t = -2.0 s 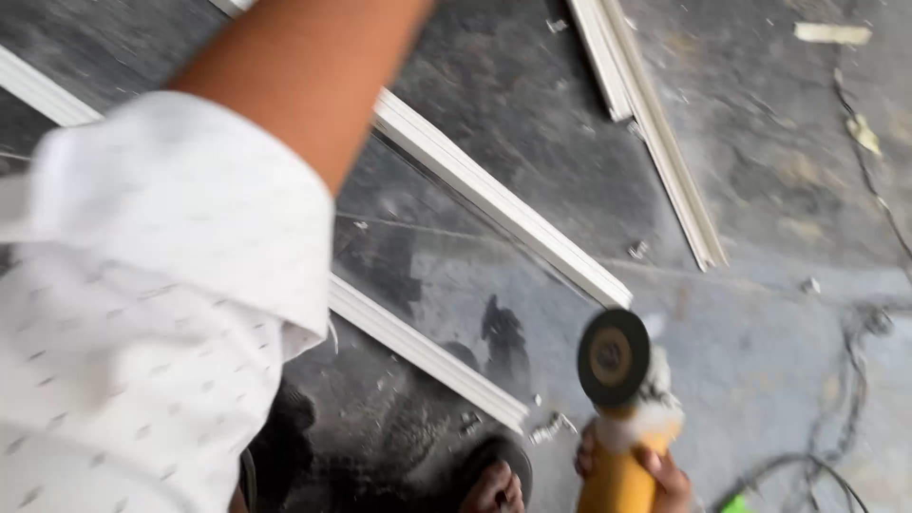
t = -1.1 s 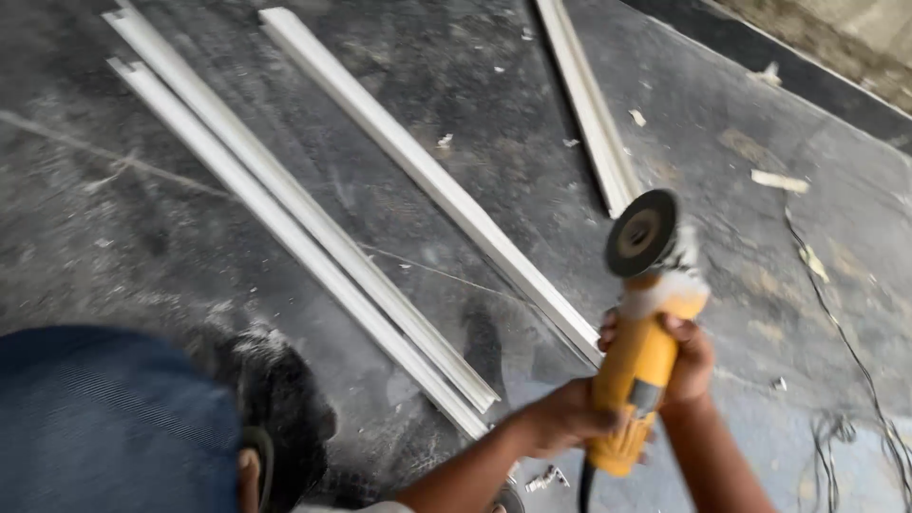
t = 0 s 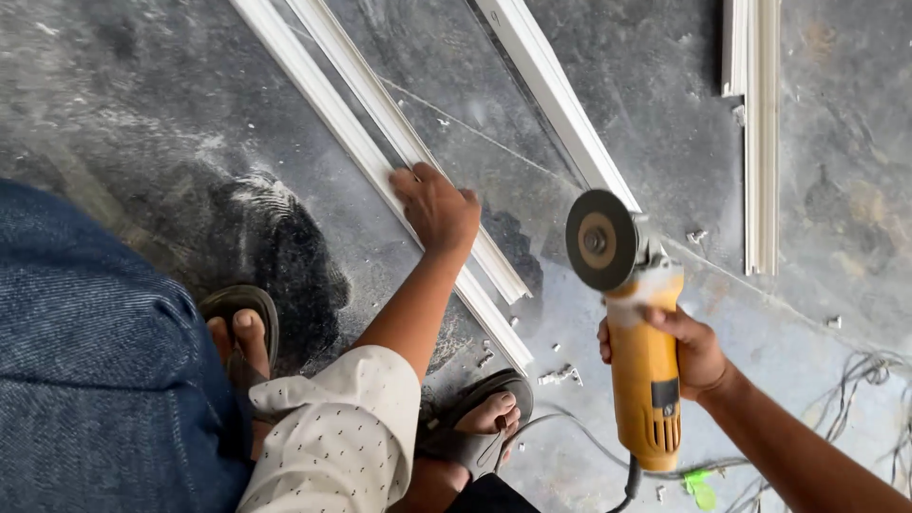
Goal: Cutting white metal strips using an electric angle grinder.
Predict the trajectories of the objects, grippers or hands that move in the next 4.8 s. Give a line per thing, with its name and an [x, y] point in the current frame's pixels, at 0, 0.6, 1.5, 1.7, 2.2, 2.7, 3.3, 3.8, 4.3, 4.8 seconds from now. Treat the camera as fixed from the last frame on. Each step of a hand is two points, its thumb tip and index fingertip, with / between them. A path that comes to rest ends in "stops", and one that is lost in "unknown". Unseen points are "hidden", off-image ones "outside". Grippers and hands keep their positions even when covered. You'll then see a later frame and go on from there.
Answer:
yellow angle grinder: [638, 335] [604, 397] [570, 401] [558, 398] [526, 406] [512, 403] [514, 402] [515, 399] [511, 397] [508, 400]
white metal strip: [396, 131] [399, 174] [382, 165] [361, 173] [363, 180] [365, 171] [364, 166] stops
left hand: [472, 193]/[424, 181] [398, 121]/[391, 122] [390, 139]/[418, 141] [377, 148]/[401, 158] [373, 144]/[401, 174] [370, 143]/[399, 174] [367, 140]/[398, 173] [369, 143]/[398, 177] stops
right hand: [655, 319]/[606, 310] [599, 368]/[567, 370] [558, 380]/[536, 373] [546, 388]/[527, 376] [511, 392]/[495, 383] [501, 388]/[484, 380] [504, 384]/[490, 378] [505, 379]/[492, 377] [502, 379]/[487, 377] [498, 380]/[481, 376]

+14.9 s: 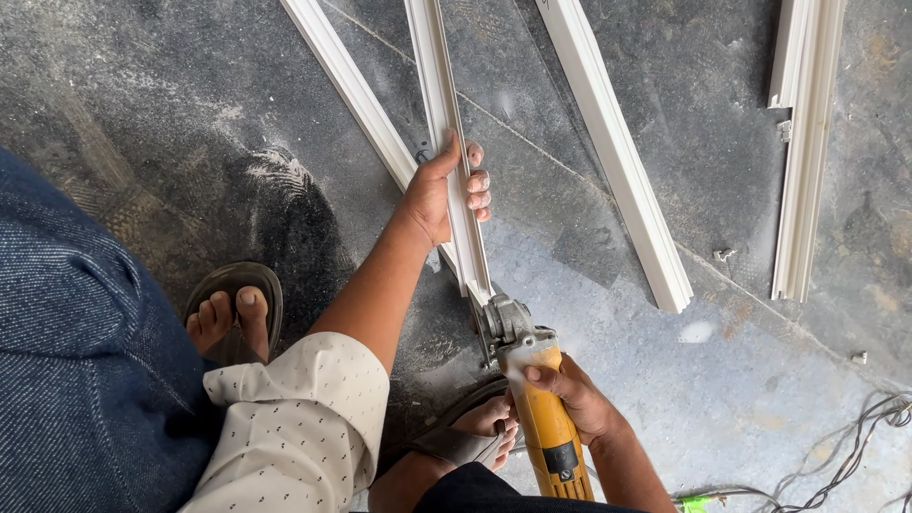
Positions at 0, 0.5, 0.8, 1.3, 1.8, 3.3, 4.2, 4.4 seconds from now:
yellow angle grinder: [537, 393] [552, 386] [591, 383] [691, 376] [648, 332] [546, 329] stops
white metal strip: [447, 145] [436, 103] outside [467, 83] stops
white metal strip: [392, 148] [392, 148] [392, 148] [392, 148] [409, 132] [398, 115] [387, 120] [390, 120]
left hand: [450, 127]/[472, 163] [458, 153]/[485, 188] [496, 155]/[511, 195] [494, 113]/[463, 115] [408, 134]/[374, 122] [450, 135]/[451, 136] [435, 135]/[433, 148] [438, 136]/[436, 148]
right hand: [531, 375]/[510, 367] [563, 413]/[549, 387] unknown

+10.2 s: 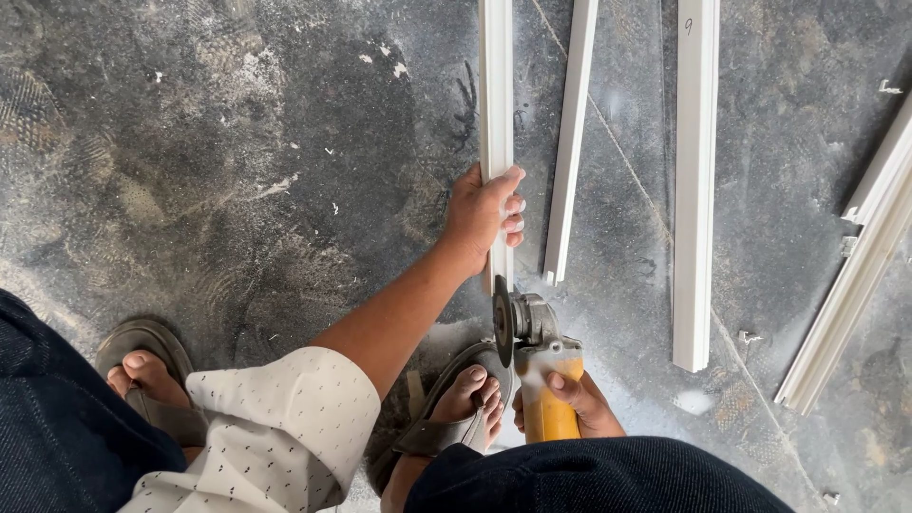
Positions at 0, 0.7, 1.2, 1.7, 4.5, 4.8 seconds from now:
yellow angle grinder: [544, 369] [543, 372] [544, 369] [543, 370] outside outside
white metal strip: [496, 145] [492, 147] [494, 149] [498, 148] outside [694, 6]
left hand: [520, 174]/[519, 180] [517, 176]/[511, 183] [520, 176]/[515, 182] [524, 175]/[515, 184] [593, 169]/[568, 160] [701, 243]/[703, 212]
right hand: [552, 373]/[529, 364] [554, 377]/[527, 371] [553, 370]/[530, 365] [550, 376]/[524, 369] outside outside

